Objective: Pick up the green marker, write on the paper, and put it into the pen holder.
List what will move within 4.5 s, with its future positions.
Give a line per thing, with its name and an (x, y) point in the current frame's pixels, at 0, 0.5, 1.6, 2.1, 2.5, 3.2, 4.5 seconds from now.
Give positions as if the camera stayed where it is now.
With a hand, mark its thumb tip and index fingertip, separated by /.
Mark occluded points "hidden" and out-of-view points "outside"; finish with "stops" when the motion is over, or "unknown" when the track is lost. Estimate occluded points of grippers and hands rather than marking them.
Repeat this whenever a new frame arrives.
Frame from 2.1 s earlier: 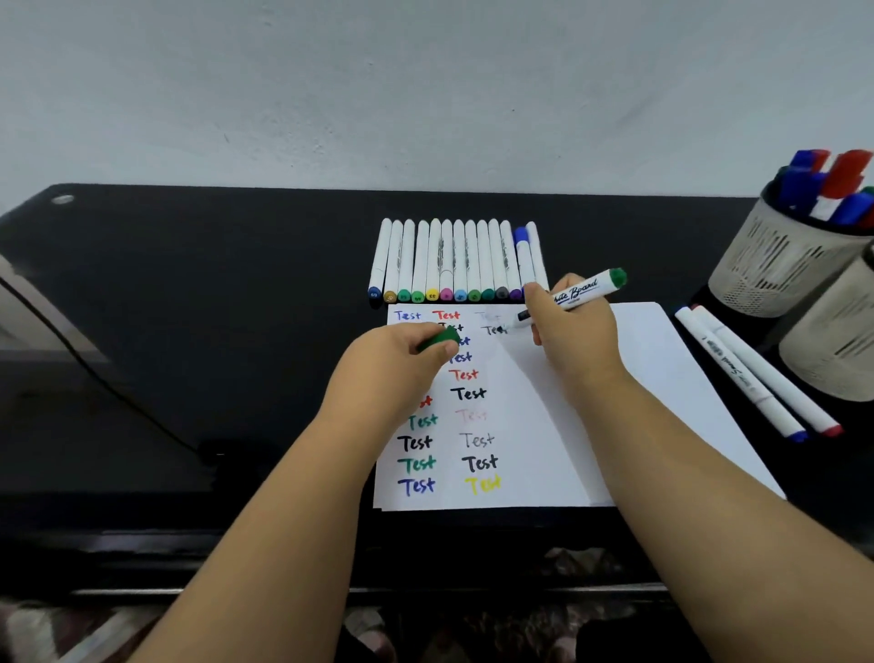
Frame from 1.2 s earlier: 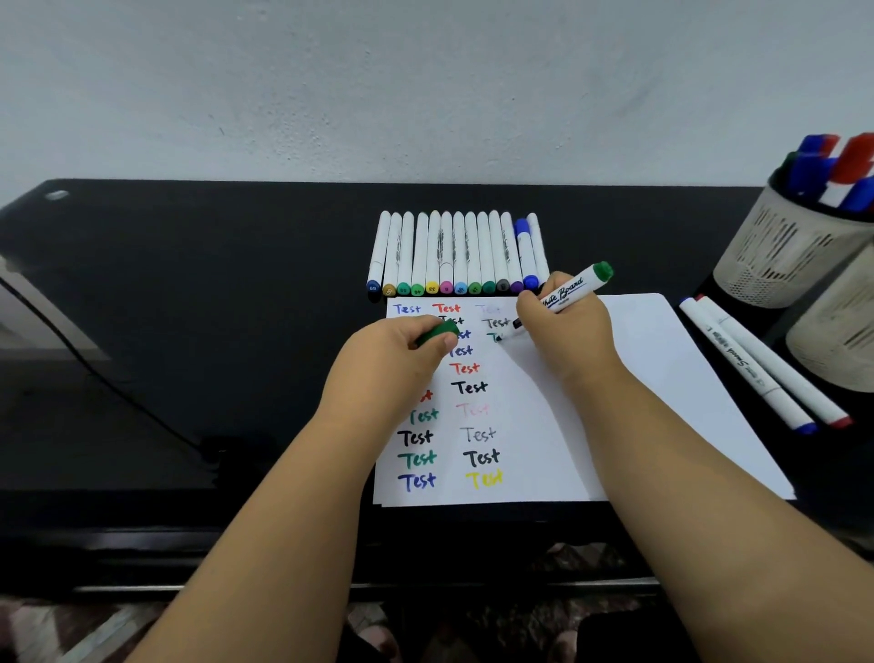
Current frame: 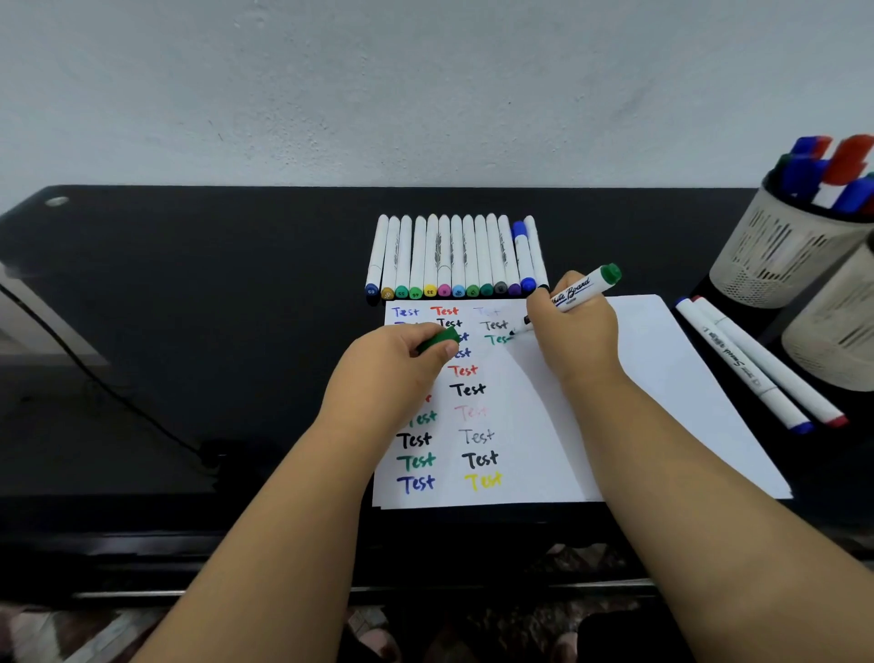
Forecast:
green whiteboard marker: (568, 297) (584, 283) (528, 299) (527, 310) (514, 300) (639, 331) outside
left hand: (452, 330)/(444, 312) (456, 332)/(447, 316) (478, 330)/(477, 312) (475, 337)/(475, 319) (467, 328)/(468, 313) (574, 349)/(553, 301) (651, 371)/(612, 315)
right hand: (540, 291)/(559, 307) (542, 271)/(561, 289) (511, 265)/(493, 300) (501, 286)/(535, 310) (501, 268)/(492, 291) (624, 349)/(613, 321) outside

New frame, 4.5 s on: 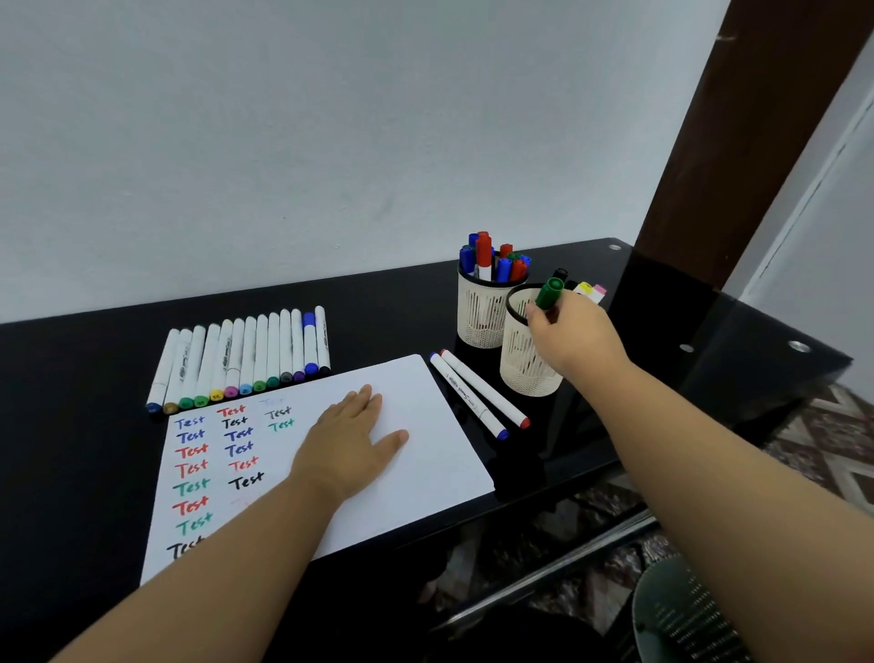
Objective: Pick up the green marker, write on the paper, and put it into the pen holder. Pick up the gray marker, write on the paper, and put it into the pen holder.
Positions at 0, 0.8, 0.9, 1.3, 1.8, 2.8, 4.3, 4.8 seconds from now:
gray marker with white barrel and dark ends: (322, 339) (322, 339) (322, 339) (322, 339) (322, 339) (340, 335) (314, 417) (298, 414)
left hand: (401, 421)/(376, 381) (402, 422)/(377, 382) (402, 422)/(376, 383) (371, 431)/(347, 390) (306, 427)/(291, 383) (304, 428)/(290, 381) (265, 469)/(263, 441) (246, 464)/(243, 473)
right hand: (530, 299)/(538, 323) (517, 298)/(528, 307) (521, 293)/(528, 301) (470, 317)/(476, 320) (358, 347)/(356, 344) (362, 351)/(327, 343) (276, 409)/(282, 428) (272, 403)/(273, 422)

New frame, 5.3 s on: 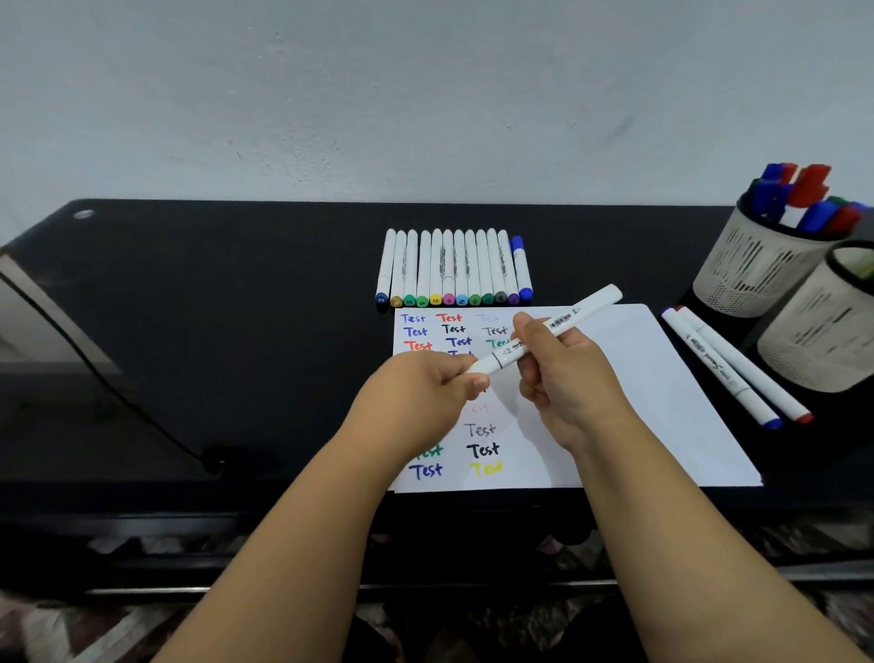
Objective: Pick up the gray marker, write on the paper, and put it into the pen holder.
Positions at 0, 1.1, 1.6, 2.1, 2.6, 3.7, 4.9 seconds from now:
gray marker with white barrel and dark ends: (541, 334) (581, 299) (577, 310) (574, 309) (583, 311) (588, 312) (616, 303)
left hand: (480, 367)/(490, 373) (460, 346)/(445, 320) (461, 339)/(447, 316) (463, 343)/(451, 317) (466, 342)/(456, 317) (469, 345)/(461, 323) (506, 365)/(510, 354)
right hand: (513, 316)/(511, 328) (529, 287)/(542, 303) (533, 301)/(545, 324) (529, 304)/(547, 326) (540, 306)/(554, 325) (550, 310)/(567, 327) (557, 298)/(576, 315)

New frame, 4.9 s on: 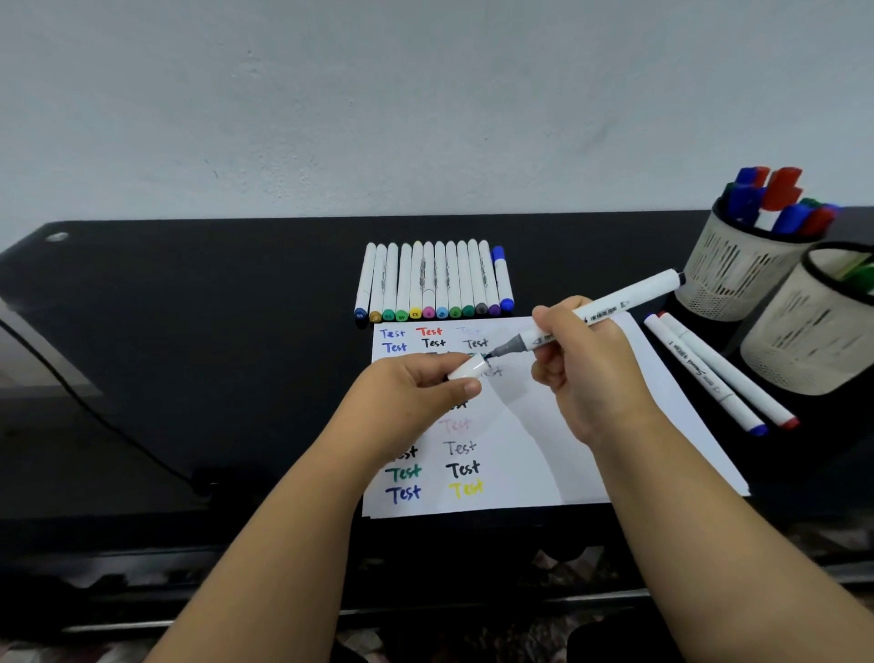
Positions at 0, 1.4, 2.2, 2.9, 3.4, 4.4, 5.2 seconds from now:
gray marker with white barrel and dark ends: (590, 313) (532, 346) (560, 357) outside outside hidden (857, 275)
left hand: (482, 380)/(483, 369) (464, 371)/(471, 360) (515, 371)/(527, 358) (603, 373)/(570, 332) (598, 374)/(567, 333) (603, 375)/(567, 334) (490, 367)/(473, 326)
right hand: (533, 310)/(550, 327) (500, 343)/(507, 353) (555, 367)/(540, 351) outside outside (839, 230)/(832, 229) (551, 295)/(529, 268)

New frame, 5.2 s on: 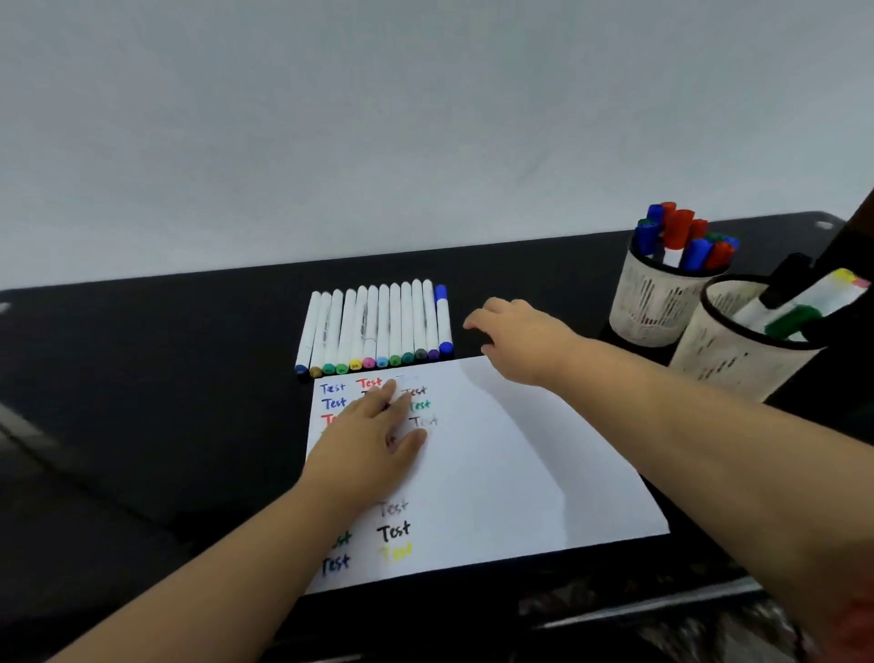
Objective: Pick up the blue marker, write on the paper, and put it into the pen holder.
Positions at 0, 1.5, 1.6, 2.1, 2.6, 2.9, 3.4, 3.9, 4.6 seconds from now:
blue-capped whiteboard marker: (444, 319) (487, 406) (480, 415) (448, 424) (436, 427) (435, 429) (434, 426) (482, 390) (465, 396)
left hand: (423, 419)/(409, 376) (431, 464)/(417, 425) (415, 463)/(401, 420) (405, 471)/(401, 439) (394, 469)/(381, 436) (390, 475)/(393, 458) (381, 473)/(384, 461) (358, 463)/(351, 436) (359, 436)/(343, 406)
right hand: (482, 340)/(461, 313) (495, 391)/(492, 395) (490, 399)/(479, 404) (451, 409)/(431, 420) (415, 400)/(419, 442) (422, 403)/(422, 438) (430, 399)/(428, 431) (464, 368)/(454, 389) (434, 383)/(454, 412)

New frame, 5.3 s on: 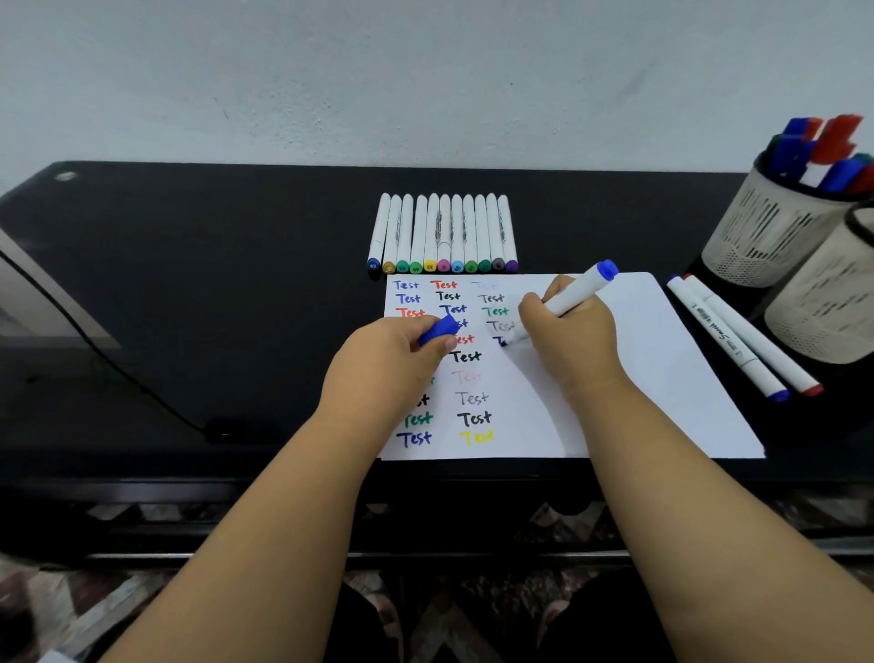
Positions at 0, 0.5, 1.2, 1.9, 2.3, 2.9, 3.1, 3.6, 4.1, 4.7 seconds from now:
blue-capped whiteboard marker: (560, 303) (565, 303) (579, 300) (583, 300) (533, 309) (518, 315) (516, 318) (513, 314) (522, 331) outside
left hand: (450, 324)/(431, 299) (451, 325)/(437, 306) (452, 325)/(436, 302) (485, 347)/(476, 317) (484, 339)/(476, 309) (471, 335)/(464, 304) (465, 337)/(463, 318) (457, 325)/(458, 319) (479, 338)/(472, 299) (616, 334)/(586, 287)
right hand: (534, 299)/(559, 315) (541, 299)/(565, 316) (555, 296)/(575, 311) (540, 289)/(558, 304) (493, 281)/(518, 311) (547, 284)/(543, 298) (539, 293)/(536, 306) (531, 294)/(531, 302) (511, 326)/(491, 302) outside

